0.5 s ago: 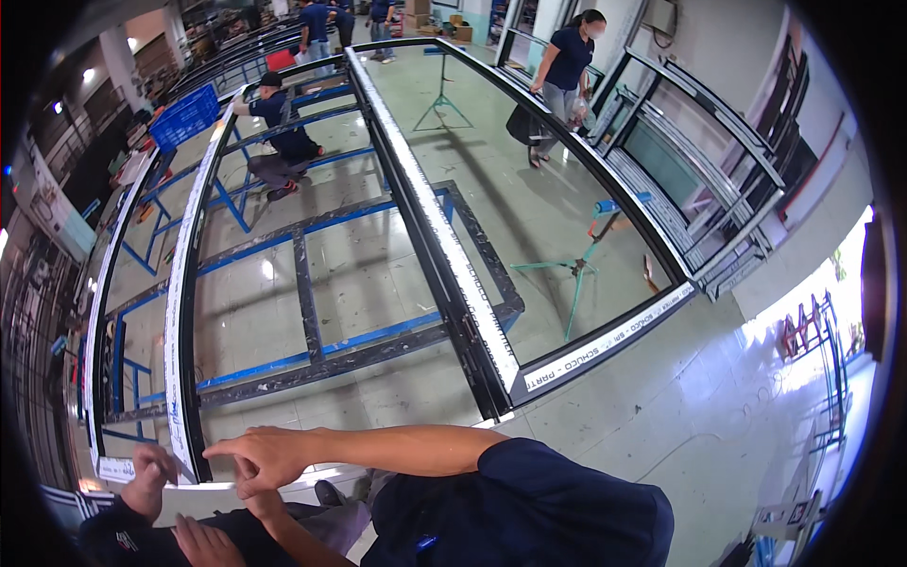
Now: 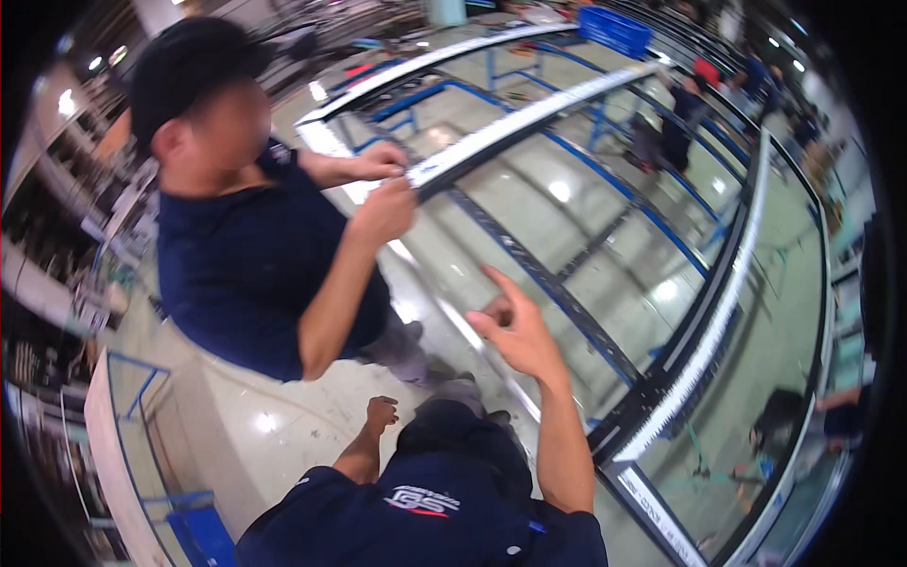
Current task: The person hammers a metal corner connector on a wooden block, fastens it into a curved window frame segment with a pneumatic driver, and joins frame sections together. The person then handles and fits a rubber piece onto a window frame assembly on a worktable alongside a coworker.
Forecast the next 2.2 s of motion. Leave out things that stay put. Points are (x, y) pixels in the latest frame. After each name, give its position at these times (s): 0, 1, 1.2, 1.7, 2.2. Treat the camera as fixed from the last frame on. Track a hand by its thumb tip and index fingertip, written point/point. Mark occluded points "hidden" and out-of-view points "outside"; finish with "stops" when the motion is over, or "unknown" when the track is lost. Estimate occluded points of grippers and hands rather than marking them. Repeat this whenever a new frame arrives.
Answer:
left hand: (392, 403)/(397, 398) (345, 442)/(348, 442) (387, 412)/(388, 411) (538, 522)/(535, 519) (633, 566)/(629, 564)
right hand: (473, 322)/(490, 271) (515, 511)/(514, 504) (544, 538)/(543, 528) outside outside

